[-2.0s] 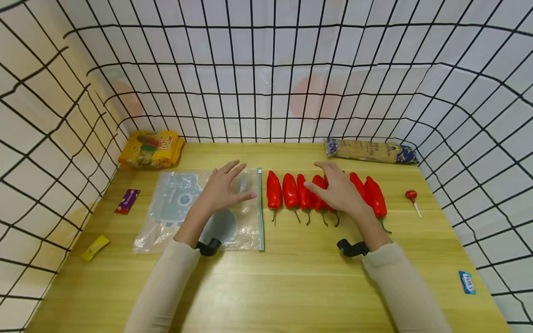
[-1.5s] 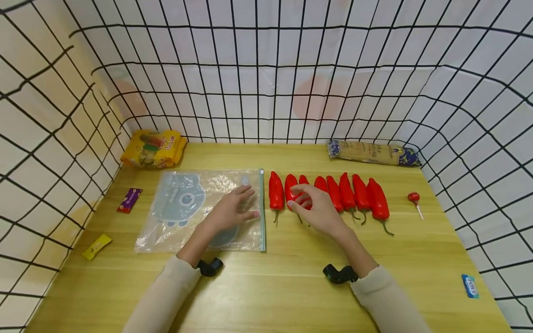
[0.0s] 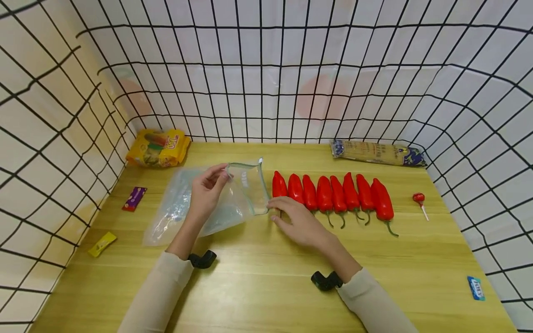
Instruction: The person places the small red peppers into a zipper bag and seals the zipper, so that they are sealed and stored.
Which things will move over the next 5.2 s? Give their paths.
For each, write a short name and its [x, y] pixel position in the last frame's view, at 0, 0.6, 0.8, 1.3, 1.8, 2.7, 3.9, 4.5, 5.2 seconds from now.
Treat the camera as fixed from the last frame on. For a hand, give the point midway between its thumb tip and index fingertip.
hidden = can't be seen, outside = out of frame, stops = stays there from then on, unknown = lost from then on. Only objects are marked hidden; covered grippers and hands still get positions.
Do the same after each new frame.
small red pepper: [279, 188] [279, 188] [278, 190] [282, 182] [276, 193] [251, 199] [237, 199] stops
small red pepper: [296, 190] [296, 190] [296, 190] [296, 190] [296, 190] [296, 190] [296, 190] [294, 191] [285, 198]
left hand: [232, 171] [243, 181] [241, 180] [241, 179] [247, 181] stops
right hand: [274, 210] [284, 197] [284, 200] [292, 188] [296, 192] [278, 193] [272, 193] [297, 193] [291, 204]

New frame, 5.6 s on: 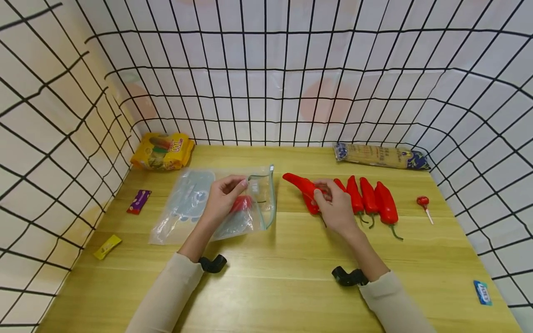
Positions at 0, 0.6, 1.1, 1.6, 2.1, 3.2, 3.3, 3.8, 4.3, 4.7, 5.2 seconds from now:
small red pepper: [302, 185] [274, 188] [258, 192] [258, 193] [255, 192] [254, 192] [254, 192] [254, 192] [254, 191] [255, 191] hidden
small red pepper: [311, 203] [311, 203] [311, 203] [311, 203] [311, 203] [305, 200] [301, 203] [306, 196] [286, 201] [268, 211] [261, 213]
right hand: [315, 187] [287, 191] [274, 190] [289, 197] [282, 193] [305, 204] [304, 206] [310, 199] [302, 197] [282, 207] [291, 202]

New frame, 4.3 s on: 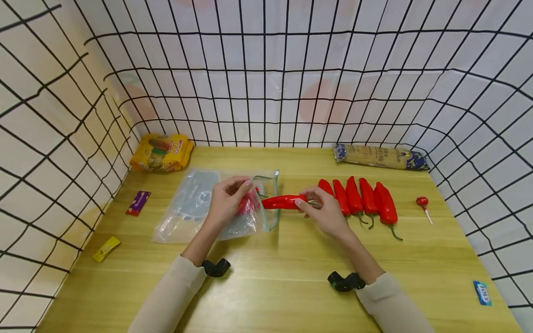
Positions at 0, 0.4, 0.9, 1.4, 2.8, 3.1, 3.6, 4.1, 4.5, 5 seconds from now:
small red pepper: [284, 202] [266, 212] [259, 214] [255, 214] [242, 217] stops
small red pepper: [326, 188] [326, 188] [326, 188] [326, 188] [318, 197] [317, 202] [308, 193] [281, 194] [262, 193] [259, 192]
right hand: [301, 198] [282, 208] [290, 203] [291, 206] [317, 201] [317, 207] [319, 197] [297, 195] [279, 192] [285, 193]

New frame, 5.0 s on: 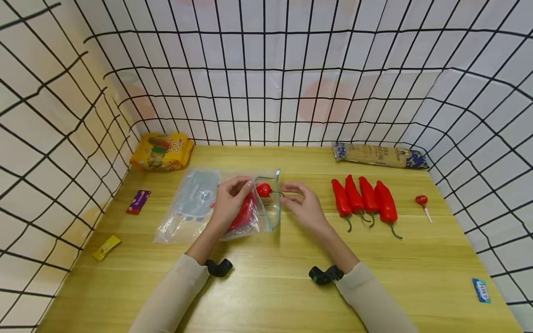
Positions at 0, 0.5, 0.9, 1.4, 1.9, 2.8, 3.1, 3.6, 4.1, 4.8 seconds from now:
small red pepper: [341, 198] [341, 198] [341, 198] [341, 194] [328, 200] [283, 199] [267, 204] [259, 201] [259, 201] [259, 195]
right hand: [286, 191] [281, 195] [286, 192] [337, 192] [327, 205] [301, 197] [283, 200] [272, 196] [288, 201] [298, 195]

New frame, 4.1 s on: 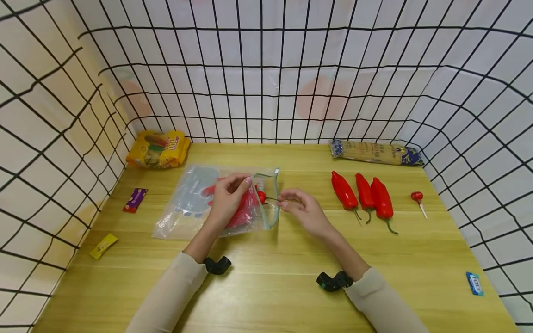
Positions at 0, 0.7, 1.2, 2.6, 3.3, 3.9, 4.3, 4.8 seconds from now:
small red pepper: [344, 191] [344, 191] [344, 189] [273, 186] [257, 183] [254, 182] [235, 175] [241, 176]
right hand: [286, 198] [295, 192] [338, 192] [288, 186] [285, 188] [283, 187] [280, 185] [342, 191]

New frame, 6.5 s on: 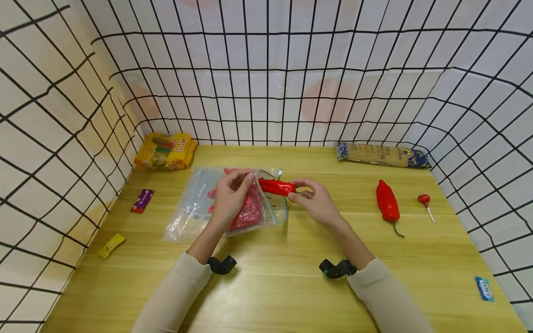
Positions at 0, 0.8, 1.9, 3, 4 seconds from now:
small red pepper: [276, 187] [264, 189] [256, 188] hidden hidden
small red pepper: [387, 201] [387, 201] [387, 201] [336, 188] [262, 183]
right hand: [293, 188] [290, 186] [345, 190] [350, 194] [280, 180]

